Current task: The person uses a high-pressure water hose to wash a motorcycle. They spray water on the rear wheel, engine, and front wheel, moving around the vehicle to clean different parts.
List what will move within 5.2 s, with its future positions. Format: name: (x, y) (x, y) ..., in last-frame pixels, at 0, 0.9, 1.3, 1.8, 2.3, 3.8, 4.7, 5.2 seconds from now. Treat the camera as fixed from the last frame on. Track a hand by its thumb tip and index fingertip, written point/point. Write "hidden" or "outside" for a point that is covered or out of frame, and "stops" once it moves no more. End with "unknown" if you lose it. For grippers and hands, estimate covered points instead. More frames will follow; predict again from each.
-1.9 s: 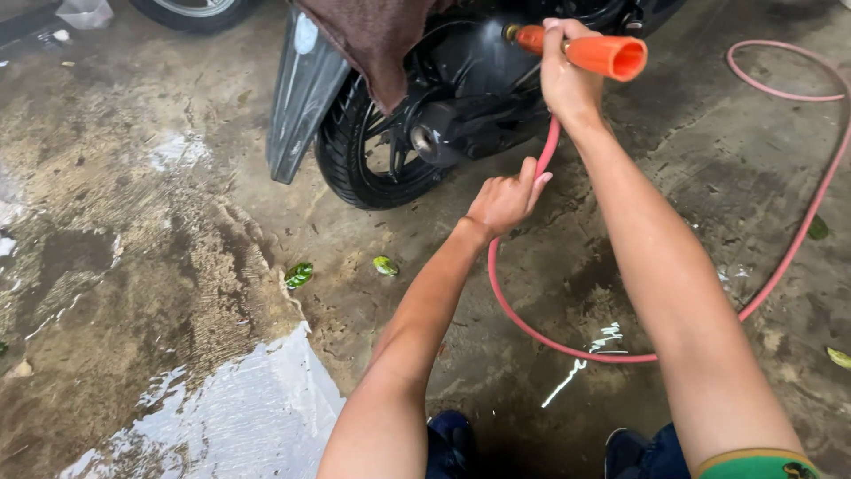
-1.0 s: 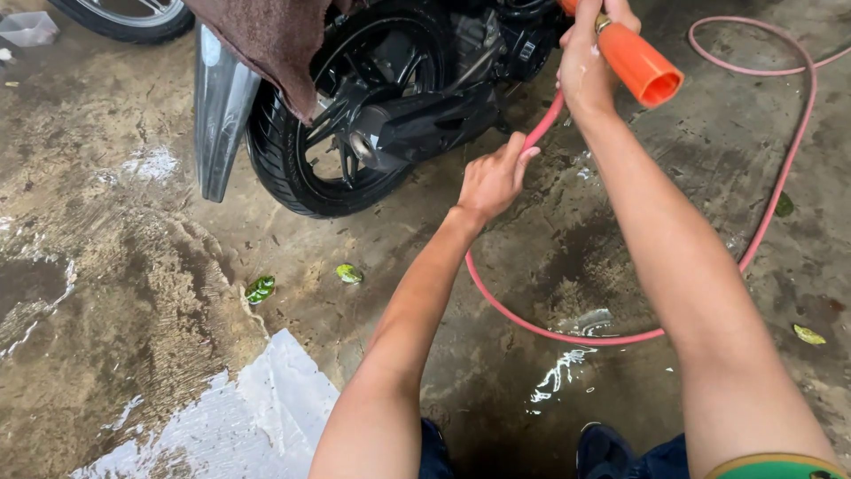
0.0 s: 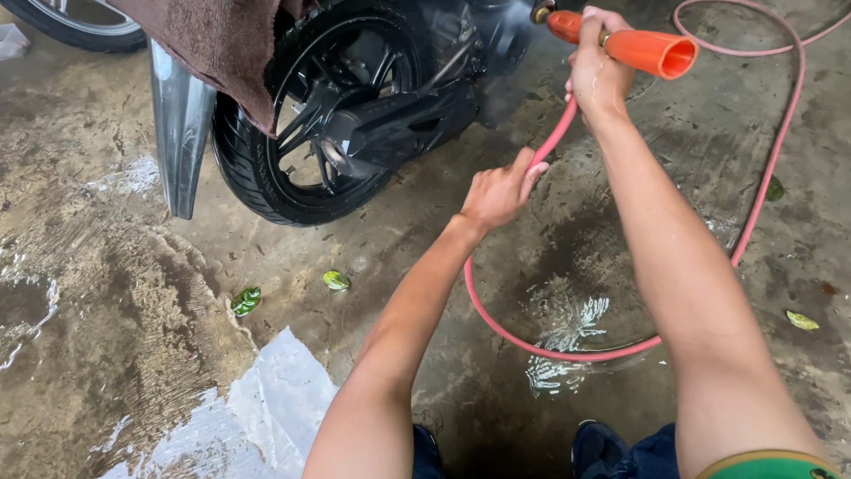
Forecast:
orange spray gun: (612, 41) (613, 43) (593, 42) (622, 60) (640, 107) (548, 157) (575, 157) (575, 160)
pink water hose: (585, 357) (589, 363) (587, 361) (592, 367) (587, 372) (537, 354) (542, 340) (543, 337)
left hand: (540, 170)/(525, 162) (550, 174)/(534, 171) (537, 172)/(518, 166) (558, 187)/(540, 178) (567, 205)/(549, 191) (490, 212)/(480, 208) (514, 191)/(502, 190) (520, 194)/(508, 193)
right hand: (593, 15)/(583, 13) (592, 24)/(576, 16) (571, 14)/(553, 23) (604, 48)/(589, 38) (626, 93)/(612, 86) (549, 140)/(534, 136) (586, 142)/(571, 134) (583, 146)/(568, 138)

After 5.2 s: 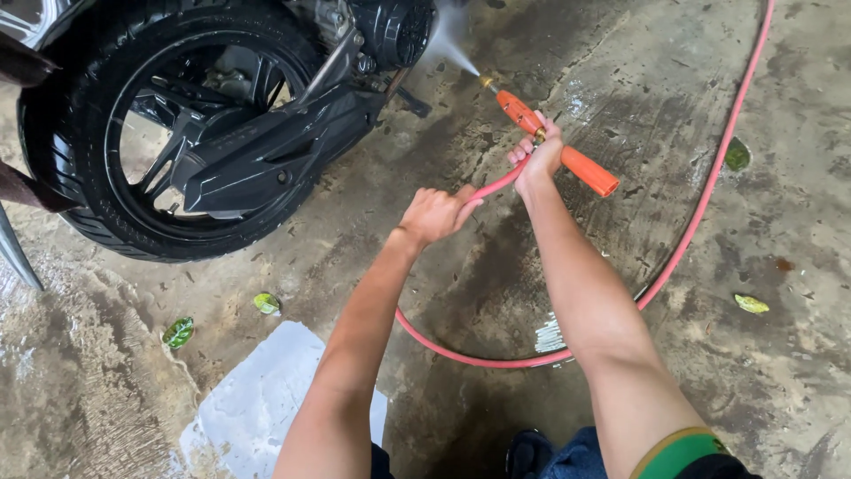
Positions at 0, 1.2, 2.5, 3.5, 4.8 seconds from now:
orange spray gun: (549, 137) (537, 132) (564, 115) (580, 99) (393, 11)
left hand: (477, 202)/(466, 200) (478, 203)/(468, 198) (487, 200)/(476, 194) (483, 195)/(472, 190) (415, 174)/(396, 170)
right hand: (556, 120)/(539, 110) (535, 115)/(518, 107) (567, 95)/(550, 83) (575, 74)/(556, 70) outside

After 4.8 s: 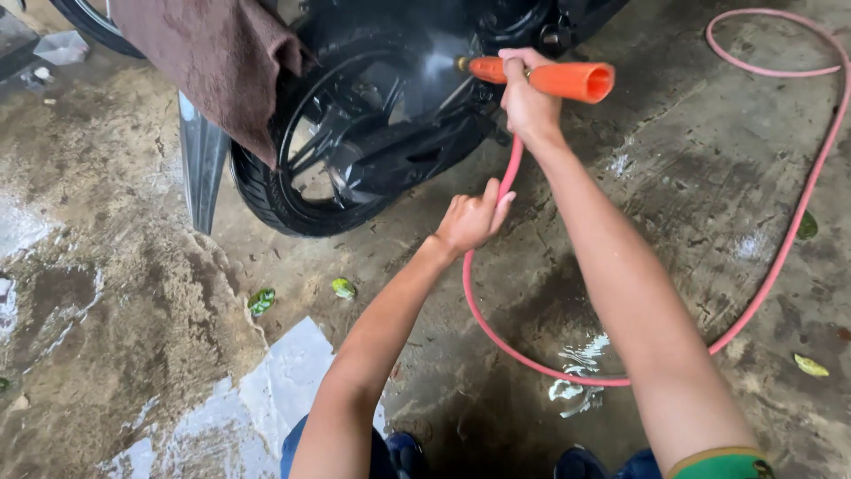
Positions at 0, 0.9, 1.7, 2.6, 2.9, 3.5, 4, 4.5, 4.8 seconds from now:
orange spray gun: (535, 75) outside (442, 147) (417, 136) (422, 137) (443, 4) outside hidden hidden
pink water hose: (585, 381) (602, 315) (585, 379) (590, 372) (580, 375) (560, 296) outside hidden hidden
left hand: (508, 199)/(491, 192) (474, 142)/(459, 146) (450, 241)/(439, 246) (441, 228)/(433, 235) (443, 230)/(433, 237) (443, 148)/(431, 165) outside unknown
right hand: (514, 60)/(499, 53) outside (428, 121)/(417, 110) (395, 114)/(384, 107) (401, 117)/(391, 108) outside outside unknown

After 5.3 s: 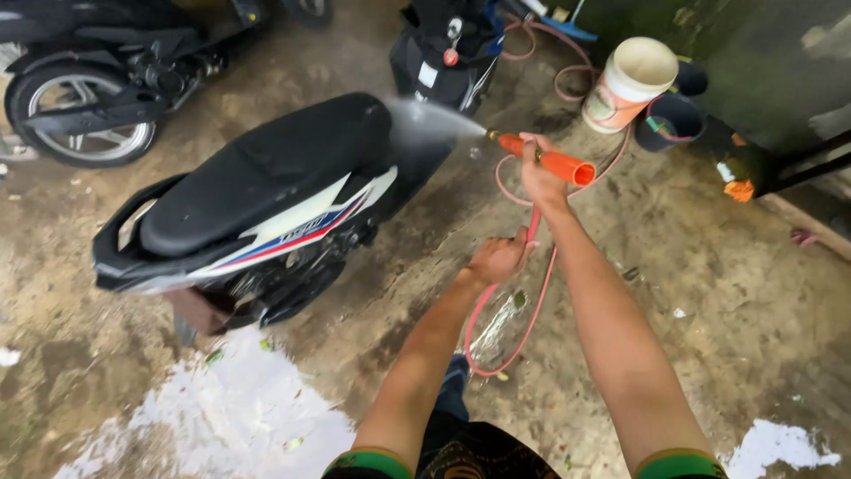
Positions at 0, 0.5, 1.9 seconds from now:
orange spray gun: (541, 157) (548, 122) (421, 200)
pink water hose: (516, 353) (568, 288) (486, 270)
left hand: (531, 247)/(520, 232) (546, 203)/(533, 202) (443, 268)/(433, 278)
right hand: (531, 141)/(517, 137) (538, 110)/(528, 108) (408, 197)/(398, 199)

